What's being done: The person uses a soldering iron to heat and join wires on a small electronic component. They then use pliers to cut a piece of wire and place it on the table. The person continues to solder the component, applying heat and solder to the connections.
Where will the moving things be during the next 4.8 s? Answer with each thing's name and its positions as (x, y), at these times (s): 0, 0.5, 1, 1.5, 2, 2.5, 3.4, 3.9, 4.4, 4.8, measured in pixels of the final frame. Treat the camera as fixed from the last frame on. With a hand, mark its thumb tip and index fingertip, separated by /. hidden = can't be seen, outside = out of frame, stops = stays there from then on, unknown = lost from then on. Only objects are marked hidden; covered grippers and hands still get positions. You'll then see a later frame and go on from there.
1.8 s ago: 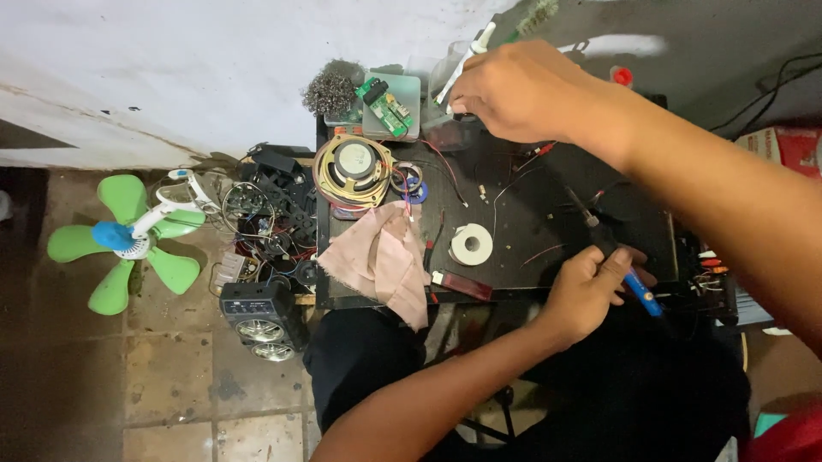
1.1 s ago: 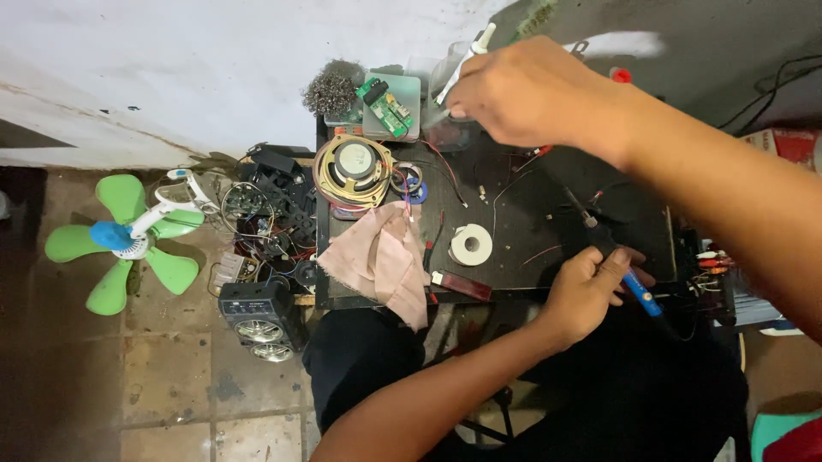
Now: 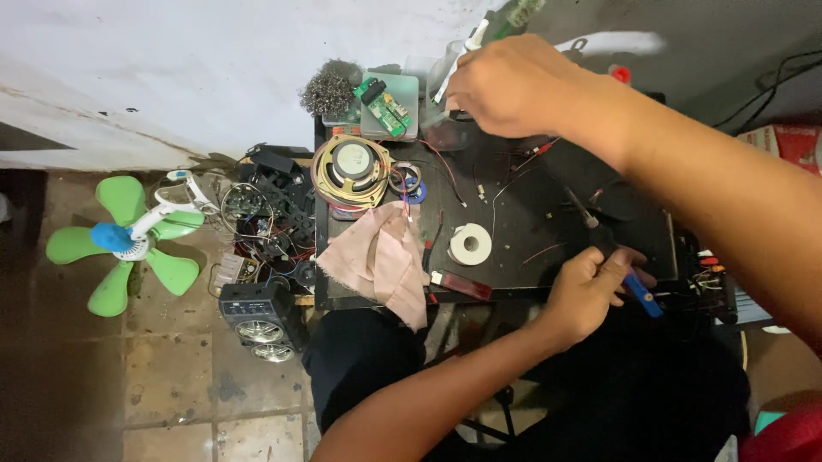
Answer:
blue and black soldering iron: (609, 248) (609, 248) (608, 249) (609, 249) (609, 249) (608, 249) (608, 251) (607, 251) (605, 246) (611, 224)
small reddish-brown and teal sandpaper piece: hidden hidden hidden hidden hidden hidden (464, 79) (458, 164) stops
thin dark hand tool: hidden hidden hidden hidden hidden hidden (525, 45) (567, 88) (482, 42) hidden
left hand: (625, 251)/(638, 266) (625, 253)/(642, 264) (624, 254)/(641, 265) (624, 253)/(640, 265) (624, 254)/(639, 267) (625, 253)/(639, 265) (623, 253)/(638, 264) (623, 255)/(634, 266) (624, 245)/(638, 261) (633, 230)/(646, 233)
right hand: (461, 99)/(468, 105) (466, 94)/(461, 99) (484, 103)/(478, 113) (484, 113)/(490, 122) (480, 112)/(485, 119) (458, 103)/(469, 116) (548, 16)/(633, 42) (521, 100)/(515, 105) (467, 46)/(479, 36) (611, 366)/(593, 363)

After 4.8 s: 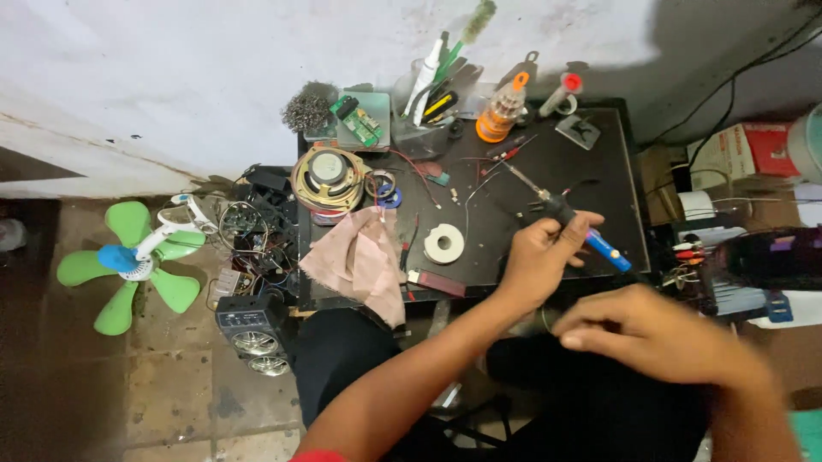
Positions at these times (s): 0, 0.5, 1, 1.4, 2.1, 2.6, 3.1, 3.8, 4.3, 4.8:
blue and black soldering iron: (565, 214) (556, 209) (511, 266) (505, 267) (537, 239) (587, 250) (567, 264) stops
small reddish-brown and teal sandpaper piece: (432, 172) (432, 172) (432, 172) (432, 175) (567, 134) (653, 184) (607, 204) (603, 201) (613, 194) (614, 185)
left hand: (583, 218)/(599, 222) (576, 208)/(584, 219) (529, 267)/(534, 262) (525, 267)/(532, 265) (539, 229)/(562, 247) (595, 246)/(602, 267) (578, 265)/(573, 281) (576, 264)/(573, 279) (575, 264)/(573, 282) (573, 262)/(577, 291)
right hand: (565, 343)/(553, 344) (589, 283)/(599, 297) (490, 165)/(488, 159) (434, 170)/(437, 166) (581, 131)/(589, 124) (667, 184)/(661, 170) (622, 196)/(616, 189) (606, 196)/(608, 187) (621, 186)/(623, 176) (625, 177)/(625, 168)

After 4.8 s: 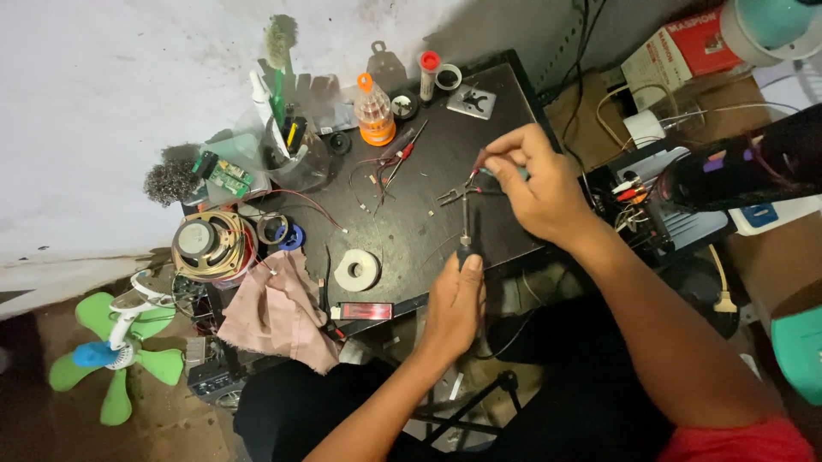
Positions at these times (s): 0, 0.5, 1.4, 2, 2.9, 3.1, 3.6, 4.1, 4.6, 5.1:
small reddish-brown and teal sandpaper piece: (492, 163) (483, 181) (481, 181) (500, 161) (551, 146) (548, 129) (507, 153) (486, 166) (476, 183) (487, 163)
left hand: (473, 257)/(487, 284) (471, 257)/(489, 291) (467, 254)/(486, 287) (461, 254)/(484, 270) (453, 252)/(487, 265) (454, 252)/(487, 266) (452, 253)/(486, 266) (467, 255)/(488, 264) stops
right hand: (493, 155)/(492, 144) (472, 181)/(472, 169) (470, 182)/(469, 169) (496, 151)/(494, 142) (563, 125)/(529, 129) (551, 133)/(533, 121) (505, 163)/(499, 151) (490, 165)/(482, 148) (468, 182)/(465, 166) (480, 161)/(479, 146)

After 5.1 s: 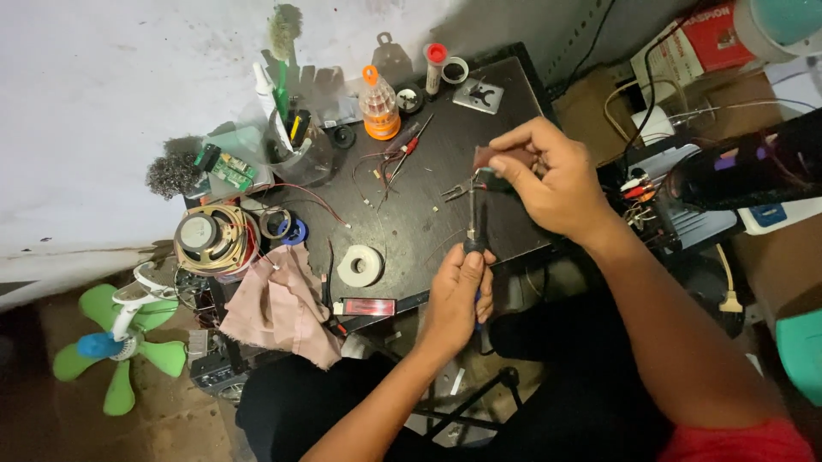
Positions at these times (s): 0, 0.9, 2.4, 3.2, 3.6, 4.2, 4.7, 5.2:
small reddish-brown and teal sandpaper piece: (496, 158) (503, 151) (486, 175) (510, 150) (502, 146) (479, 175) (489, 154) (469, 179)
left hand: (477, 252)/(496, 261) (471, 251)/(496, 263) (461, 247)/(496, 268) (480, 253)/(484, 260) (486, 254)/(471, 260) (487, 252)/(468, 256) stops
right hand: (487, 156)/(486, 141) (494, 149)/(492, 136) (473, 173)/(470, 164) (500, 145)/(497, 137) (493, 144)/(490, 135) (468, 167)/(466, 161) (480, 152)/(476, 143) (459, 174)/(456, 166)

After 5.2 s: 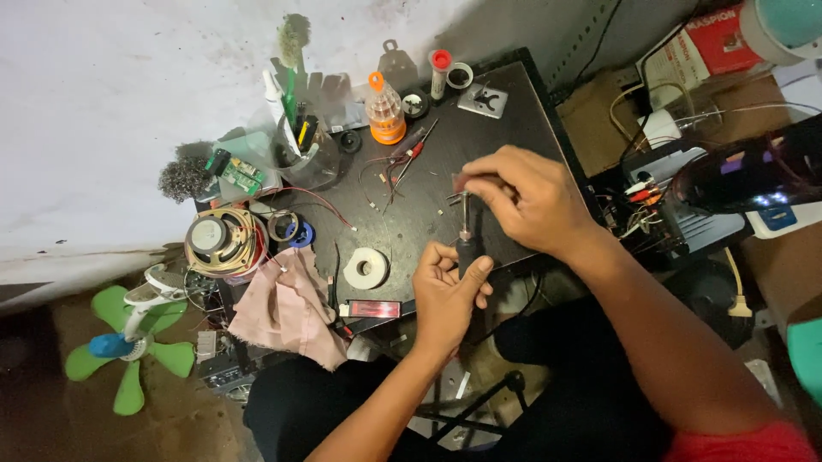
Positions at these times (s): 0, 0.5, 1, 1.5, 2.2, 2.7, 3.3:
small reddish-brown and teal sandpaper piece: (473, 184) (495, 154) (480, 176) (492, 160) (481, 172) (494, 156) (494, 159)
left hand: (488, 255)/(468, 259) (485, 253)/(473, 261) (480, 253)/(476, 259) (472, 250)/(486, 254) (466, 249)/(491, 258) (462, 250)/(498, 261) (473, 253)/(499, 258)
right hand: (463, 179)/(460, 171) (483, 151)/(482, 142) (463, 173)/(464, 163) (477, 158)/(478, 149) (476, 167)/(475, 159) (487, 152)/(484, 143) (498, 153)/(488, 147)

